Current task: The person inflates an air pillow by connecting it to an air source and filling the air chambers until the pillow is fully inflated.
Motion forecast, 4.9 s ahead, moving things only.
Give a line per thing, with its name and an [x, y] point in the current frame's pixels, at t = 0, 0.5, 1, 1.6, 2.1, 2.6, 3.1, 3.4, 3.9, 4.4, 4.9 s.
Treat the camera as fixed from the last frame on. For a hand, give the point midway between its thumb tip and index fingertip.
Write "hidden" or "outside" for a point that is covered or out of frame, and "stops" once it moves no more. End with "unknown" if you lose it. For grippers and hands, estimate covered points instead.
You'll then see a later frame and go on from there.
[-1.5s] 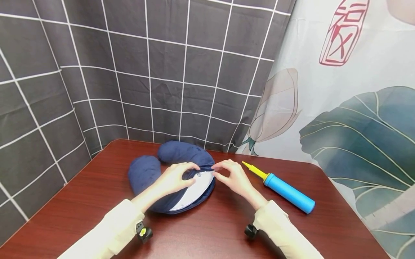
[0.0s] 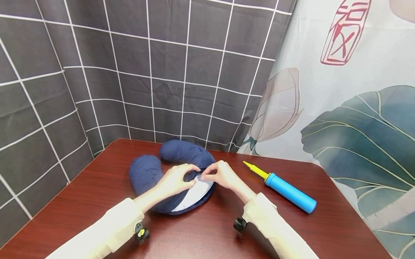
left hand: [200, 177] [199, 178] [197, 178] [197, 178] [198, 178] [188, 183] [183, 190] stops
right hand: [204, 178] [202, 180] [200, 179] [200, 178] [203, 176] [203, 173] [212, 184] [214, 193] [211, 195] [215, 185] [222, 166]

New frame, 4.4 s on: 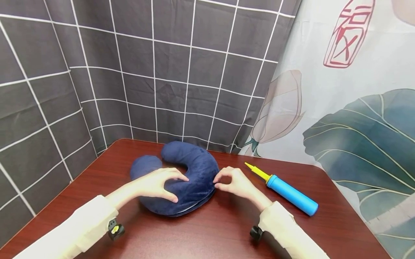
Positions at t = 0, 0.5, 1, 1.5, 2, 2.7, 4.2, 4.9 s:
left hand: [185, 192] [186, 190] [190, 191] [210, 169] [211, 177] [210, 182] [210, 187] [210, 186]
right hand: [217, 186] [224, 167] [220, 170] [220, 170] [220, 174] [223, 180] [221, 189] [216, 196]

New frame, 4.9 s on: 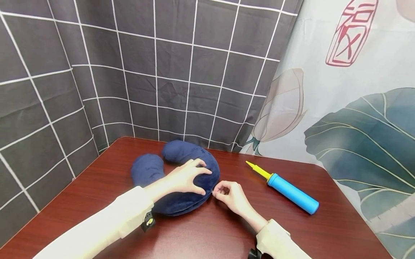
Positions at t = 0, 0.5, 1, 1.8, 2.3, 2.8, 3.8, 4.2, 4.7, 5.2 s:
navy blue U-shaped neck pillow: [187, 184] [190, 184] [192, 184] [192, 183] [194, 180] [196, 180] [194, 178] [195, 177] stops
left hand: [211, 184] [200, 191] [201, 195] [207, 187] [199, 195] [198, 199] [202, 193] [203, 192] [200, 193] [192, 199]
right hand: [217, 194] [221, 191] [220, 195] [220, 192] [226, 188] [225, 191] [220, 195] [217, 200] [218, 199] [221, 198]

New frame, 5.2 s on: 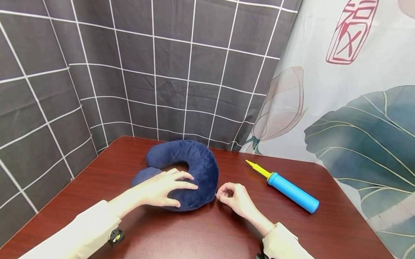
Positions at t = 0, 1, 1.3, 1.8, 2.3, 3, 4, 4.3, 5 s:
navy blue U-shaped neck pillow: [197, 175] [198, 174] [198, 173] [198, 169] [197, 165] [197, 167] [197, 166] [197, 165] [194, 164]
left hand: [191, 199] [194, 196] [197, 194] [208, 192] [214, 186] [178, 187] [193, 192] [199, 193] [209, 193]
right hand: [220, 198] [211, 208] [213, 205] [221, 197] [227, 193] [229, 192] [227, 181] stops

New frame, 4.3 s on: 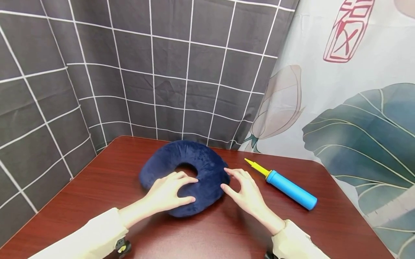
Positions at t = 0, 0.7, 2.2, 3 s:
navy blue U-shaped neck pillow: [196, 164] [193, 162] [194, 157] [194, 155]
left hand: [198, 192] [208, 192] [191, 173] [192, 173]
right hand: [226, 179] [225, 178] [221, 170] [220, 166]

